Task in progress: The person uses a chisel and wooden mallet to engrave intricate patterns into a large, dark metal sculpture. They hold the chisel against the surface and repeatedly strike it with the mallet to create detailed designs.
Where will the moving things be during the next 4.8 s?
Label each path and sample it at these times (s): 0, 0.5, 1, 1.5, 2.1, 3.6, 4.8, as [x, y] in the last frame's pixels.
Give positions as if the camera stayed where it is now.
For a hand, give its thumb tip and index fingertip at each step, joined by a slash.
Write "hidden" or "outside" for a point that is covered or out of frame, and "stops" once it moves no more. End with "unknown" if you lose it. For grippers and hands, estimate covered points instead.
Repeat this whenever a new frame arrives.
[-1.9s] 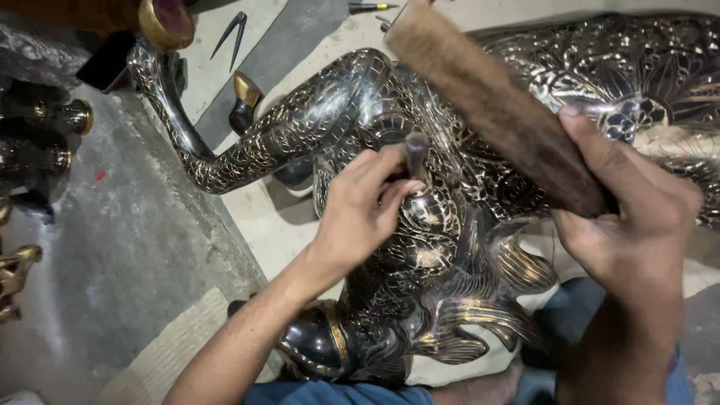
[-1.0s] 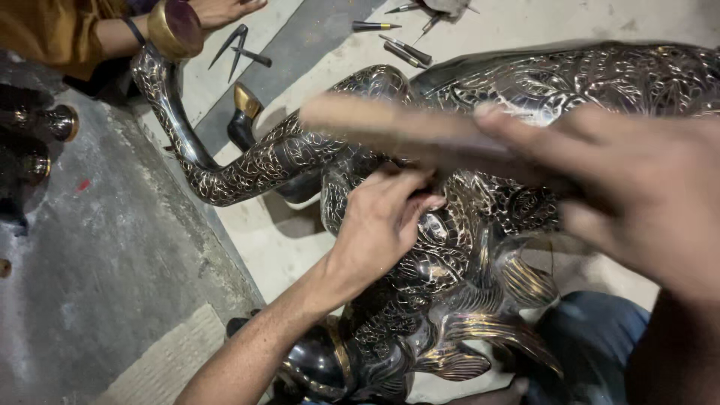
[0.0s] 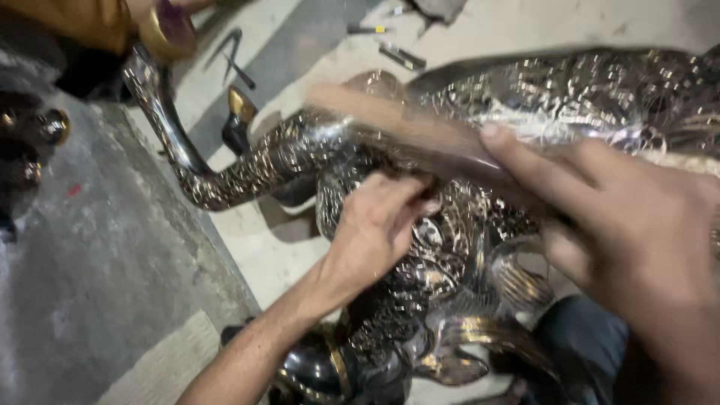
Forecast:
wooden mallet stick: [433, 144] [479, 261] [539, 326] [459, 289] [409, 232] [280, 61] [362, 66]
metal engraving chisel: [432, 188] [459, 288] [487, 331] [432, 323] [366, 250] [241, 79] [262, 94]
left hand: [415, 204]/[431, 176] [447, 301]/[461, 280] [470, 345]/[485, 326] [413, 338]/[424, 321] [355, 267]/[358, 242] [234, 92]/[242, 73] [241, 107]/[254, 87]
right hand: [548, 229]/[503, 144] [596, 359]/[562, 280] outside/[640, 365] outside/[560, 333] [520, 333]/[477, 238] [314, 109]/[309, 58] [328, 108]/[349, 70]

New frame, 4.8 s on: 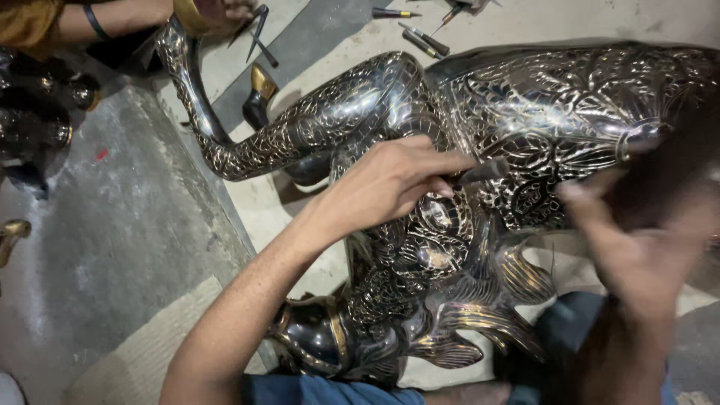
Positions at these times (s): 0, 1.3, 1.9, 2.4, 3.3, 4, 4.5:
wooden mallet stick: [675, 163] outside [668, 197] [550, 229] [547, 253] [577, 302] outside
metal engraving chisel: [477, 173] [518, 226] [517, 246] [503, 270] [498, 296] [514, 330] [543, 385]
left hand: [436, 182]/[470, 163] [465, 222]/[507, 210] [457, 243]/[505, 232] [464, 271]/[506, 252] [462, 298]/[495, 280] [462, 320]/[511, 315] [471, 361]/[524, 366]
right hand: [582, 207]/[624, 155] [633, 254]/[669, 223] [617, 276]/[674, 225] [642, 323]/[641, 243] [630, 352]/[635, 259] [663, 386]/outside outside

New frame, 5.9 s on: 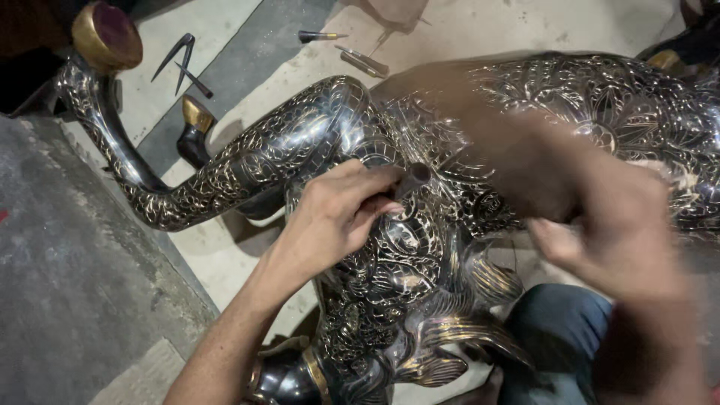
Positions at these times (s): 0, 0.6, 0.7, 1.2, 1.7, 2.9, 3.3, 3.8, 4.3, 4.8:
wooden mallet stick: [495, 141] [550, 71] [496, 112] [477, 98] [502, 126] [513, 58] [491, 88] [524, 70] [575, 43] [459, 95]
metal engraving chisel: [411, 180] [447, 153] [449, 152] [457, 143] [457, 153] [454, 107] [446, 109] [434, 118] [430, 118] [420, 127]
left hand: [399, 208]/[401, 174] [430, 177]/[441, 149] [431, 173]/[439, 150] [445, 160]/[457, 140] [439, 168]/[463, 145] [435, 137]/[447, 103] [416, 142]/[437, 107] [402, 150]/[426, 106] [395, 148]/[418, 110] [397, 151]/[413, 117]
right hand: [519, 201]/[554, 111] [574, 179]/[577, 94] [557, 174]/[575, 89] [586, 162]/[566, 85] [594, 180]/[574, 107] [543, 115]/[583, 50] [551, 125]/[556, 71] [535, 133]/[537, 88] [519, 110]/[541, 72] [500, 138]/[506, 91]

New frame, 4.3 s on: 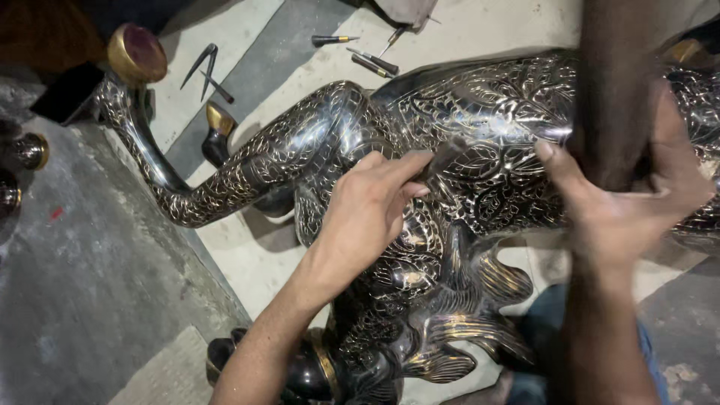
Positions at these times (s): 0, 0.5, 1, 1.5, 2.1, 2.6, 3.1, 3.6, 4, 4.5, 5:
wooden mallet stick: [616, 84] [476, 133] [517, 99] [467, 111] [537, 103] [400, 150] [522, 123] [546, 126] [508, 126] [474, 147] [435, 159]
metal engraving chisel: [441, 161] [430, 169] [432, 171] [397, 173] [399, 174] [393, 190] [405, 181] [407, 188] [408, 192] [403, 197] [395, 201]
left hand: [402, 192]/[428, 152] [405, 195]/[422, 159] [399, 199]/[418, 165] [395, 205]/[388, 177] [384, 204]/[388, 172] [382, 208]/[388, 181] [380, 211]/[395, 177] [379, 216]/[394, 183] [377, 219]/[397, 189] [365, 227]/[393, 191] [378, 222]/[389, 195]
right hand: [544, 158]/[573, 116] [522, 182]/[530, 130] [526, 183]/[522, 132] [527, 173]/[550, 112] [501, 188]/[494, 140] [523, 194]/[498, 150] [539, 215]/[547, 166] [519, 213]/[538, 137] [508, 225]/[524, 153] [520, 226]/[522, 168] [518, 224]/[501, 173]

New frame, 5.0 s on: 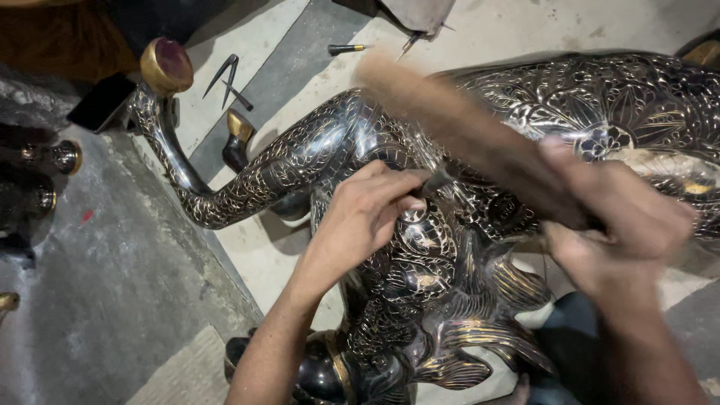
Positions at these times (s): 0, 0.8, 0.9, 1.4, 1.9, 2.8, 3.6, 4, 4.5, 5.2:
wooden mallet stick: [475, 141] [472, 148] [503, 124] [477, 96] [500, 103] [386, 160] [428, 145] [403, 168] [408, 162] [400, 165]
metal engraving chisel: [434, 182] [403, 172] [403, 168] [362, 159] [385, 176] [382, 208] [387, 199] [382, 202] [385, 201] [361, 195]
left hand: [417, 204]/[429, 176] [390, 192]/[398, 166] [391, 194]/[393, 167] [380, 191]/[369, 174] [385, 206]/[379, 174] [363, 232]/[376, 198] [360, 226]/[378, 197] [355, 231]/[377, 192] [362, 229]/[377, 198] [362, 215]/[359, 185]
right hand: [560, 204]/[546, 150] [557, 203]/[563, 137] [567, 208]/[601, 129] [488, 152]/[520, 114] [458, 177]/[502, 150] [452, 212]/[455, 177] [459, 210]/[465, 157] [466, 216]/[453, 155] [466, 223]/[459, 153] [461, 226]/[452, 157]

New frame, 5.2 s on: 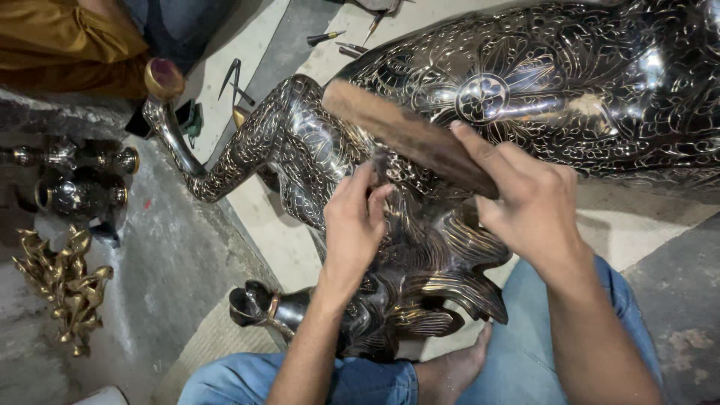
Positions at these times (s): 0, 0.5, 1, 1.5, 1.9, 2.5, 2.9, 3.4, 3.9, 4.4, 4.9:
wooden mallet stick: [411, 137] [417, 122] [413, 143] [427, 131] [424, 136] [434, 119] [436, 112] [443, 103] [440, 103] [434, 137] [469, 96]
metal engraving chisel: [379, 170] [400, 161] [399, 173] [408, 167] [410, 170] [388, 155] [412, 161] [405, 164] [415, 161] [415, 168] [419, 162]
left hand: [381, 189]/[376, 160] [396, 186]/[391, 164] [391, 190]/[395, 175] [395, 191]/[403, 163] [395, 193]/[406, 164] [390, 181]/[389, 152] [406, 186]/[402, 170] [403, 189]/[401, 166] [411, 189]/[405, 172] [407, 186]/[411, 164] [410, 185]/[409, 171]
right hand: [477, 192]/[458, 124] [471, 167]/[465, 113] [487, 169]/[475, 113] [494, 172]/[477, 118] [501, 160]/[496, 122] [486, 162]/[483, 114] [474, 155]/[489, 112] [472, 167]/[499, 107] [477, 170]/[489, 115] [494, 173]/[489, 119] [503, 168]/[497, 119]

